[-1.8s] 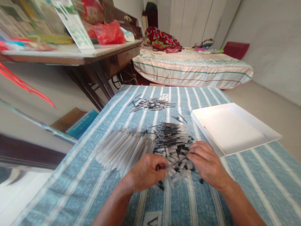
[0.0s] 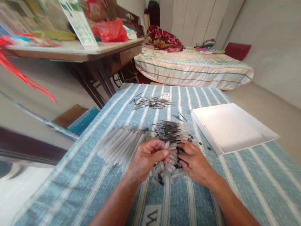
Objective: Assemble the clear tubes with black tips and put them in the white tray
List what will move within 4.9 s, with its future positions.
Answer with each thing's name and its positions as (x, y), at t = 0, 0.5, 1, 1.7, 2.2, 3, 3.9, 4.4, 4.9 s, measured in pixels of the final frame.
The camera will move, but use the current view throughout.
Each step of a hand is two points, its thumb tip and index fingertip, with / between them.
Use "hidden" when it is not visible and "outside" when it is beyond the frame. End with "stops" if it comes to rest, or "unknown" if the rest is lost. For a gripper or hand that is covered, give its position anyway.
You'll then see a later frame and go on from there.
clear pen tube: (166, 147) (171, 152) (176, 158) (177, 161) stops
left hand: (169, 152)/(168, 151) (173, 157)/(171, 156) (177, 164)/(176, 167) (175, 166)/(176, 170) (175, 167)/(176, 171) (177, 171)/(176, 173) (177, 169)/(175, 172) (177, 170)/(175, 172) (176, 166)/(175, 169)
right hand: (182, 160)/(178, 162) (184, 154)/(180, 155) (187, 156)/(184, 154) (183, 159)/(180, 161) (182, 160)/(181, 163) (183, 159)/(191, 173) (183, 161)/(185, 164) (184, 158)/(190, 169) (182, 157)/(190, 169)

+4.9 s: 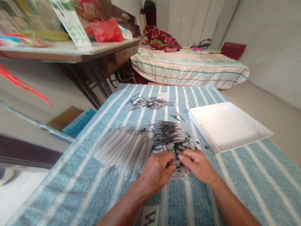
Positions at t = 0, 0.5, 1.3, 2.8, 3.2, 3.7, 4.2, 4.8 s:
clear pen tube: (175, 163) (177, 162) (160, 143) (153, 145) (157, 149) (159, 149) (162, 150) (163, 152)
left hand: (173, 166)/(173, 170) (175, 164)/(173, 171) (163, 147)/(161, 151) (157, 141)/(155, 143) (156, 141)/(154, 142) (160, 142)/(157, 143) (161, 144)/(159, 148) (163, 146)/(161, 149)
right hand: (179, 157)/(188, 169) (181, 154)/(188, 167) (186, 163)/(187, 166) (172, 169)/(174, 169) (177, 163)/(178, 165) (178, 163)/(177, 164) (178, 160)/(176, 160) (179, 160)/(177, 162)

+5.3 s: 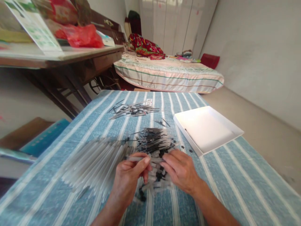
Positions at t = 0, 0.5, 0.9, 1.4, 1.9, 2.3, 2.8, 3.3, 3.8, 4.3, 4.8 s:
clear pen tube: (147, 159) (194, 138) (194, 139) (195, 139) (195, 139) (193, 142) stops
left hand: (150, 159)/(149, 162) (153, 163)/(152, 161) (153, 164)/(152, 162) (150, 165)/(153, 165) (148, 173)/(153, 176) (150, 173)/(151, 176) (146, 168)/(149, 166) (146, 167)/(151, 158) (146, 163)/(148, 154) (146, 163)/(145, 158) (148, 165)/(146, 164)
right hand: (164, 162)/(163, 162) (202, 142)/(204, 147) (201, 143)/(204, 149) (200, 144)/(201, 148) (201, 144)/(203, 145) (202, 140)/(200, 139) (167, 167)/(164, 168) (161, 174)/(162, 175) (164, 168)/(162, 172) (169, 164)/(168, 162) (175, 154)/(175, 154)

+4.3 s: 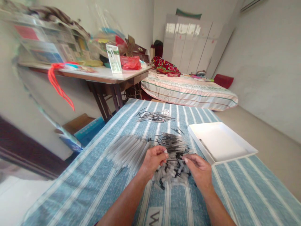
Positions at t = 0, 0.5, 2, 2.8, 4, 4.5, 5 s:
thin pen refill: hidden hidden (166, 143) (150, 140) (156, 143) (149, 141) (145, 140)
left hand: (168, 155)/(167, 152) (168, 157)/(167, 157) (164, 152)/(165, 155) (150, 142)/(149, 143) (160, 146)/(158, 147) (152, 141)/(149, 142) (148, 140)/(146, 141)
right hand: (186, 160)/(185, 159) (191, 152)/(191, 154) (173, 140)/(171, 143) (162, 141)/(162, 145) (197, 156)/(196, 158) (184, 157)/(182, 159) (152, 159)/(155, 158)

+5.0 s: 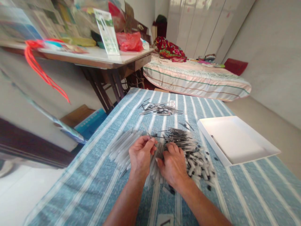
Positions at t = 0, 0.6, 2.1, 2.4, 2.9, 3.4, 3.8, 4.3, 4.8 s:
clear pen tube: hidden (158, 154) (158, 156) (159, 157) (161, 156) (168, 148) (163, 144) (173, 150) (183, 161)
left hand: (155, 139)/(153, 140) (156, 140)/(153, 141) (146, 137)/(143, 139) (149, 138)/(147, 140) (156, 140)/(154, 143) (170, 153)/(170, 145) (167, 147)/(168, 146) (176, 154)/(177, 159) (187, 166)/(188, 170)
right hand: (160, 158)/(162, 157) (158, 159)/(158, 158) (164, 162)/(161, 162) (164, 162)/(161, 163) (167, 162)/(164, 162) (172, 156)/(167, 153) (189, 155)/(186, 154) (197, 170)/(193, 174) (198, 165)/(196, 166)

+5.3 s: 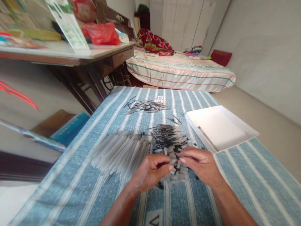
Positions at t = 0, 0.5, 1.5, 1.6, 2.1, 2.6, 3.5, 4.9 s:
clear pen tube: (172, 162) (174, 163) (173, 165) (174, 164) (171, 163) (172, 162) (173, 161) (156, 147)
left hand: (172, 167)/(174, 172) (173, 168)/(173, 177) (171, 170)/(169, 177) (171, 169)/(169, 175) (170, 167)/(170, 173) (169, 167)/(169, 172) (172, 163)/(176, 170) (160, 148)/(157, 151)
right hand: (181, 160)/(178, 159) (181, 161)/(177, 163) (177, 161)/(184, 174) (178, 160)/(180, 170) (175, 161)/(177, 164) (177, 155)/(182, 169) (176, 155)/(181, 167) (200, 178)/(199, 182)

